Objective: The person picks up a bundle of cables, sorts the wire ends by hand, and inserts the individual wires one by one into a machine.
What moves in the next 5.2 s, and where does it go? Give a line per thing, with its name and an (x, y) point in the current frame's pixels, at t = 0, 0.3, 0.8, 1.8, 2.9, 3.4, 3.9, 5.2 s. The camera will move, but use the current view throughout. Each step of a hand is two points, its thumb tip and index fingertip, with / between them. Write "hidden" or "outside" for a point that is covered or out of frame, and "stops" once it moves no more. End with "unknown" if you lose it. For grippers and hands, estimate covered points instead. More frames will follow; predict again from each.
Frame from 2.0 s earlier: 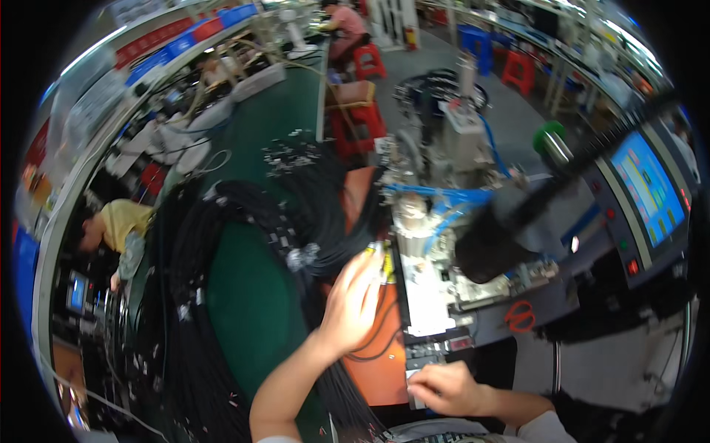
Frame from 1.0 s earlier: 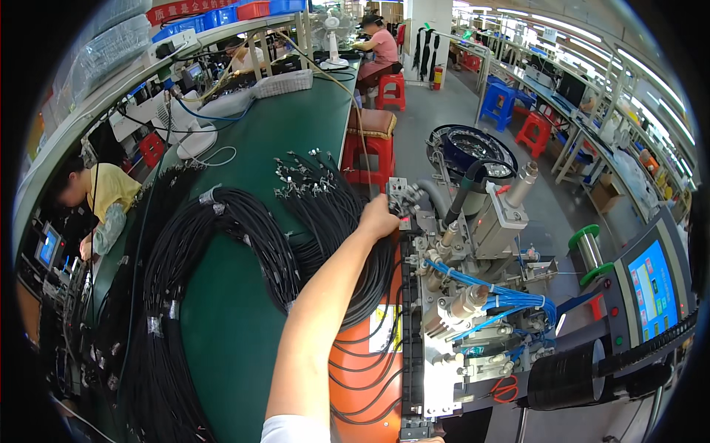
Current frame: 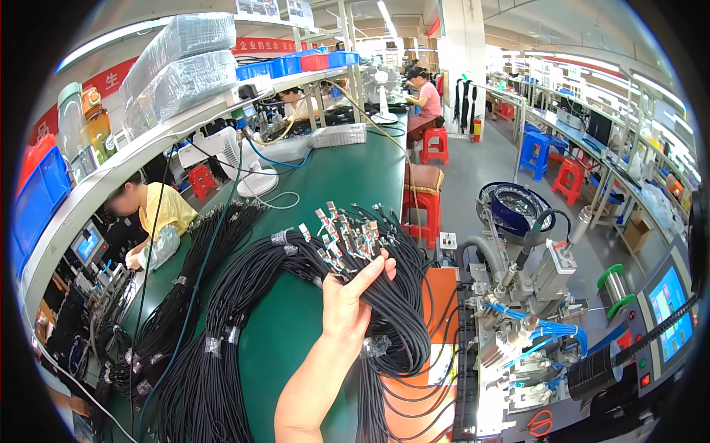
black cable bunch with metal connectors: (379, 293) (372, 302) (378, 345) (377, 363) (381, 356) (388, 356) (396, 356) (400, 280)
left hand: (381, 262)/(377, 250) (375, 272)/(373, 261) (390, 332)/(384, 313) (389, 351)/(385, 324) (396, 337)/(394, 322) (404, 337)/(408, 330) (406, 335)/(409, 323) (357, 256)/(340, 236)
right hand: outside outside (421, 344)/(425, 320) (405, 319)/(394, 309) (371, 315)/(368, 301) (404, 289)/(380, 298) (398, 289)/(389, 288) outside

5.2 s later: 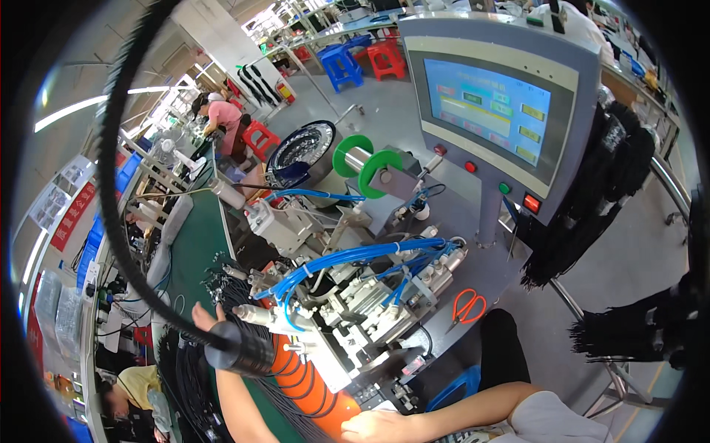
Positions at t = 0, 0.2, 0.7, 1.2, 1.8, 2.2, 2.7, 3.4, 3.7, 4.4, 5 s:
black cable bundle with stripped colored wire ends: (286, 408) (286, 408) (278, 420) (271, 434) (294, 412) (296, 411) (285, 410) (295, 410) (295, 410) (297, 410) (302, 410)
left hand: (217, 314)/(198, 312) (268, 413)/(248, 410) (286, 435)/(256, 421) (307, 422)/(313, 414) (381, 415)/(372, 404) (387, 419)/(376, 403) (373, 437)/(369, 411) (390, 416)/(376, 408) (388, 413)/(377, 411) (384, 412)/(375, 406) (387, 417)/(385, 390)
right hand: outside/(354, 442) outside outside outside (394, 394)/(383, 380) (391, 393)/(384, 391) (382, 408)/(373, 404) (388, 396)/(379, 394) (392, 400)/(383, 401) (390, 393)/(391, 389) (393, 385)/(392, 381)

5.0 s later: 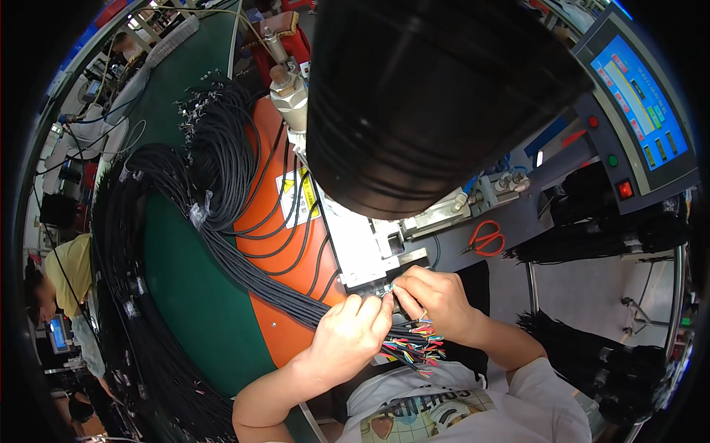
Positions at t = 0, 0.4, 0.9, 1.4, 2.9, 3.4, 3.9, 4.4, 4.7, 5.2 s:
black cable bundle with stripped colored wire ends: (283, 297) (282, 296) (282, 296) (263, 292) (277, 299) stops
left hand: (379, 331)/(393, 296) (373, 328)/(389, 292) (374, 324)/(388, 292) (348, 328)/(361, 305) (373, 328)/(376, 304) (382, 339)/(379, 321) (371, 341)/(384, 297) (369, 329)/(386, 294) (372, 325)/(386, 291) (371, 323)/(385, 290)
right hand: (399, 293)/(400, 287) (397, 297)/(399, 289) (398, 293)/(394, 281) (389, 288)/(394, 286) (392, 312)/(385, 304) (396, 316)/(387, 310) (397, 299)/(404, 296) (397, 299)/(399, 288) (398, 297)/(399, 288) (395, 287)/(395, 277)

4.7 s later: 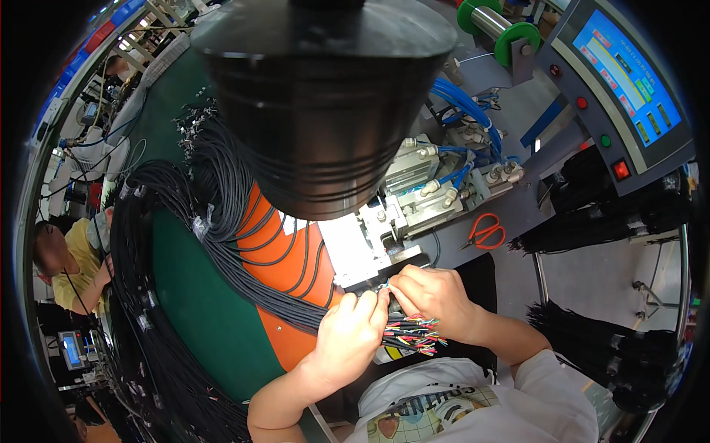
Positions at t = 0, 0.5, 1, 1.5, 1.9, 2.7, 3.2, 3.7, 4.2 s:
left hand: (374, 325)/(385, 290) (373, 322)/(384, 290) (372, 320)/(382, 289) (377, 339)/(376, 311) (384, 336)/(373, 309) (382, 324)/(383, 304) (383, 327)/(380, 309) (391, 324)/(383, 315) (377, 327)/(386, 291)
right hand: (398, 296)/(398, 286) (394, 285)/(393, 275) (394, 284)/(399, 280) (397, 320)/(380, 298) (396, 310)/(386, 301) (394, 301)/(388, 292) (404, 306)/(387, 296) (401, 304)/(394, 299) (399, 293)/(404, 289)

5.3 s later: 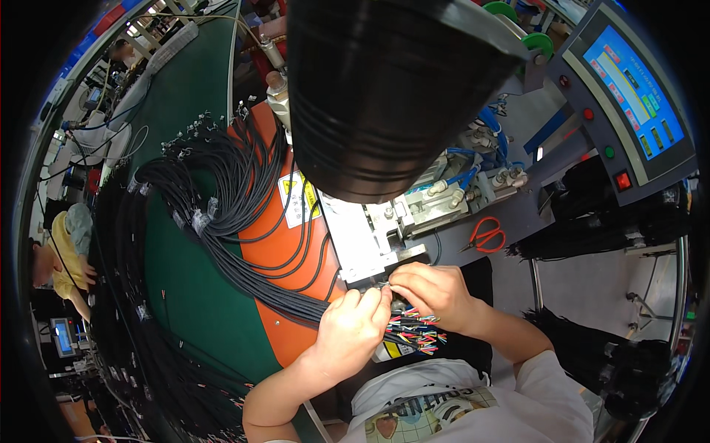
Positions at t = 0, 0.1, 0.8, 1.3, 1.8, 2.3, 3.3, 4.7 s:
left hand: (377, 319)/(386, 289) (378, 321)/(387, 291) (370, 334)/(372, 308) (370, 350)/(366, 319) (381, 331)/(375, 318) (377, 324)/(380, 299) (378, 319)/(387, 290) (373, 328)/(370, 299)
right hand: (397, 289)/(397, 280) (395, 287)/(396, 280) (398, 311)/(388, 300) (387, 310)/(370, 299) (394, 322)/(385, 301) (393, 301)/(399, 294) (400, 295)/(401, 284) (393, 299)/(386, 281)

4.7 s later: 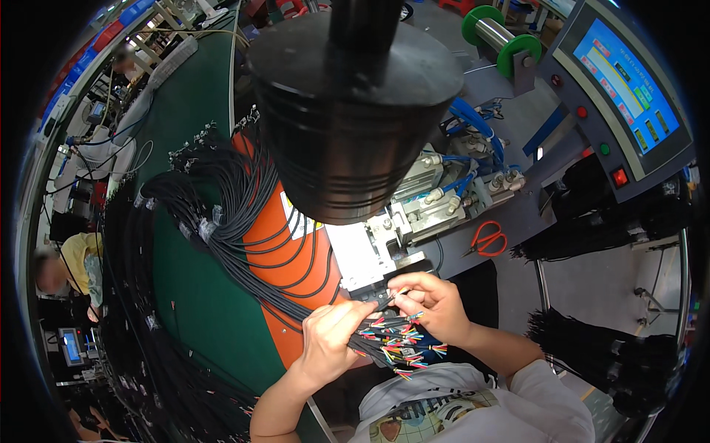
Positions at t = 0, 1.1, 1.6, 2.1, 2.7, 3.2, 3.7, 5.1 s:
left hand: (377, 334)/(373, 305) (383, 326)/(379, 313) (381, 328)/(382, 309) (378, 327)/(389, 293) (380, 325)/(389, 294) (372, 325)/(384, 297) (377, 347)/(375, 317) (384, 329)/(380, 311)
right hand: (396, 305)/(389, 287) (394, 316)/(386, 292) (403, 299)/(402, 293) (402, 299)/(403, 291) (401, 289)/(398, 278) (398, 289)/(403, 288) (404, 317)/(388, 306) (400, 311)/(389, 289)

